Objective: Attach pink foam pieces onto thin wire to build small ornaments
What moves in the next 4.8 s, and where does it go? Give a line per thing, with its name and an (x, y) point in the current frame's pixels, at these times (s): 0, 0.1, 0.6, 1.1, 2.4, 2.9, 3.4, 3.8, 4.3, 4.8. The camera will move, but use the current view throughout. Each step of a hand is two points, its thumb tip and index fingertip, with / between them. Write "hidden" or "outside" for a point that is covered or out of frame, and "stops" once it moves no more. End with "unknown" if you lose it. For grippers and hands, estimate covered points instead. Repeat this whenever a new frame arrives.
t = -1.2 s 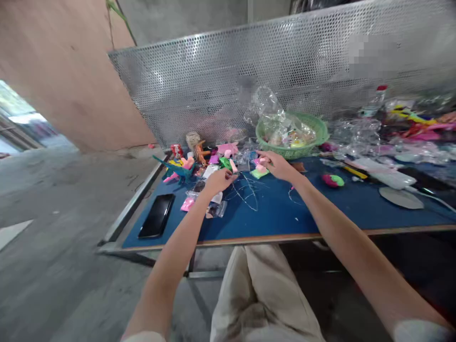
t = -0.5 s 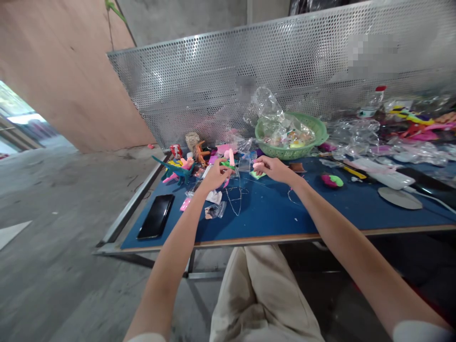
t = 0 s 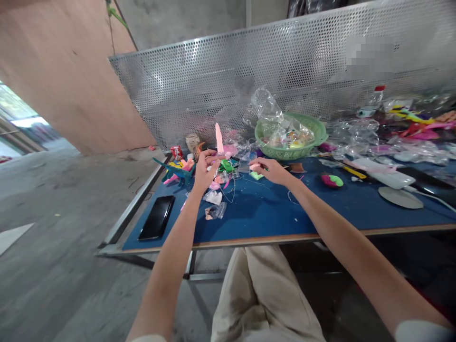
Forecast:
thin wire frame with a long pink foam tip: (224, 166) (224, 166) (228, 167) (228, 166) (232, 168) (231, 171) (231, 175) (232, 177) (230, 169) (231, 170)
small pink foam piece: (254, 166) (254, 164) (243, 169) (243, 167) (246, 167) (244, 170) (242, 170) (240, 170) (243, 170) (246, 169)
left hand: (220, 160)/(215, 155) (220, 160)/(216, 156) (226, 160)/(226, 159) (225, 159)/(226, 159) (241, 168)/(237, 166) (239, 169)/(237, 166) (237, 169)/(234, 170) (235, 169)/(236, 169) (237, 168)/(235, 168) (239, 173)/(234, 170)
right hand: (253, 168)/(248, 166) (253, 165)/(248, 160) (239, 173)/(237, 167) (240, 172)/(238, 165) (240, 174)/(241, 164) (244, 171)/(237, 166) (249, 172)/(240, 167) (248, 176)/(236, 173) (244, 166)/(236, 163) (244, 173)/(238, 164)

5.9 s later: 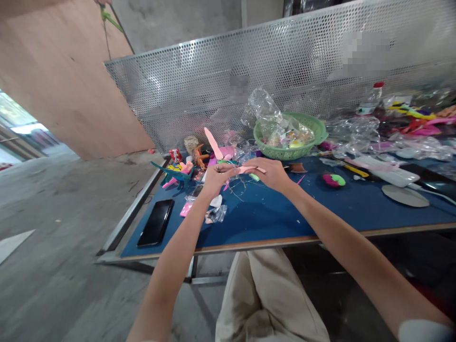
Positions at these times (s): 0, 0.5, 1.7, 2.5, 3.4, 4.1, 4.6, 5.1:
small pink foam piece: (244, 169) (241, 168) (227, 162) (236, 169) (243, 171) stops
left hand: (240, 169)/(236, 169) (241, 168)/(238, 167) (228, 162)/(225, 161) (235, 168)/(233, 170) (242, 172)/(237, 168) (235, 163)/(235, 167) (243, 172)/(242, 170) (242, 173)/(240, 171)
right hand: (248, 169)/(240, 167) (249, 167)/(243, 167) (259, 164)/(253, 166) (264, 155)/(257, 155) (243, 173)/(238, 169) (242, 173)/(238, 170) (243, 174)/(240, 171) (243, 173)/(237, 169)

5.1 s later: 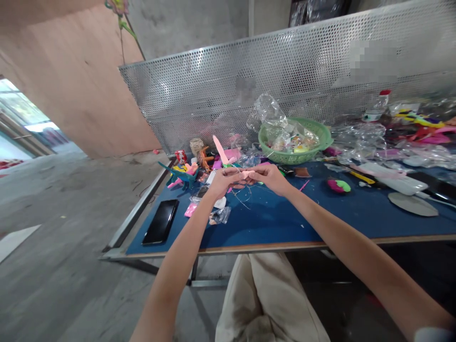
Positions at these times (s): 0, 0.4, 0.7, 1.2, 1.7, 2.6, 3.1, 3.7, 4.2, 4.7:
left hand: (247, 176)/(245, 174) (248, 174)/(244, 176) (247, 174)/(245, 175) (247, 172)/(244, 176) (247, 178)/(242, 174) (240, 168)/(238, 173) (248, 170)/(247, 170) (248, 169)/(250, 172) (249, 171)/(248, 171) (253, 177)/(248, 166)
right hand: (248, 176)/(242, 172) (249, 174)/(243, 172) (248, 173)/(246, 174) (245, 175)/(243, 174) (251, 171)/(248, 171) (251, 167)/(249, 166) (250, 170)/(245, 165) (252, 172)/(246, 168) (251, 169)/(250, 165) (250, 169)/(249, 172)

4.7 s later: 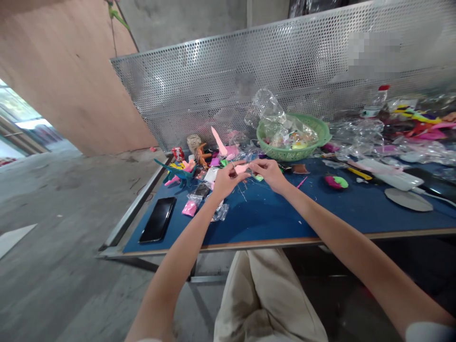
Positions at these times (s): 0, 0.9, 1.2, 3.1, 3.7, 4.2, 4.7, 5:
thin wire frame with a long pink foam tip: (232, 168) (237, 167) (245, 174) (242, 172) (233, 168) (232, 168) (234, 168) (238, 169)
small pink foam piece: (242, 169) (247, 164) (253, 171) (250, 175) (243, 169) (243, 169) (243, 168) (245, 171)
left hand: (251, 174)/(246, 163) (247, 169)/(244, 164) (248, 168)/(250, 167) (245, 164)/(248, 159) (245, 170)/(244, 165) stops
right hand: (248, 165)/(247, 169) (247, 170)/(245, 156) (248, 177)/(242, 166) (246, 178)/(243, 176) (247, 170)/(243, 169) (249, 166)/(246, 163) (249, 171)/(241, 164) (249, 171)/(241, 168)

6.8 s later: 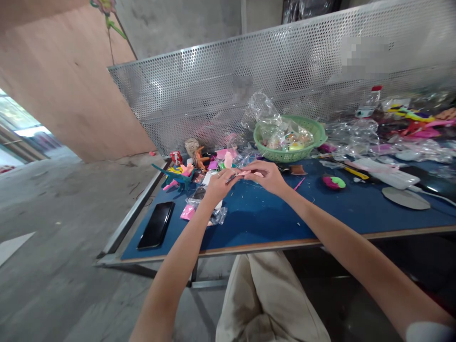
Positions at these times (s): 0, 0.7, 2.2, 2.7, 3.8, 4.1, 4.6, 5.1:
thin wire frame with a long pink foam tip: (233, 173) (229, 171) (230, 172) (237, 180) (236, 184) (235, 185) (227, 169) (227, 170)
left hand: (242, 178)/(240, 175) (242, 177)/(238, 171) (237, 165)/(236, 159) (243, 175)/(245, 175) (242, 173)/(242, 177) (243, 172)/(242, 178) (236, 165)/(238, 162) (238, 171)/(236, 167)
right hand: (244, 175)/(240, 172) (249, 167)/(243, 166) (249, 173)/(241, 165) (245, 178)/(239, 177) (244, 176)/(240, 175) (245, 176)/(240, 169) (253, 167)/(250, 167) (250, 167)/(244, 169)

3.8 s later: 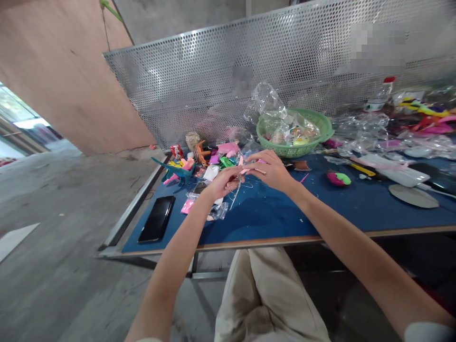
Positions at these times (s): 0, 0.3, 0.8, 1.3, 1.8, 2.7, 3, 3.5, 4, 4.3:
thin wire frame with a long pink foam tip: (238, 179) (236, 180) (229, 163) (229, 164) (234, 166) (230, 162) (230, 162) (235, 166) (237, 167) (239, 168)
small pink foam piece: (244, 171) (247, 168) (239, 162) (240, 162) (241, 161) (243, 165) (245, 166) (247, 169) stops
left hand: (245, 168)/(244, 172) (245, 167)/(244, 173) (238, 160)/(240, 157) (240, 166)/(238, 161) (237, 167)/(241, 162) (246, 167)/(240, 164) (239, 163)/(242, 161) (240, 162)/(245, 158) (242, 163)/(247, 157) (245, 166)/(249, 157)
right hand: (247, 171)/(242, 169) (248, 171)/(242, 164) (256, 162)/(253, 161) (253, 162)/(246, 164) (250, 161)/(246, 164) (250, 166)/(244, 163) (248, 168)/(243, 158) (247, 172)/(242, 166) stops

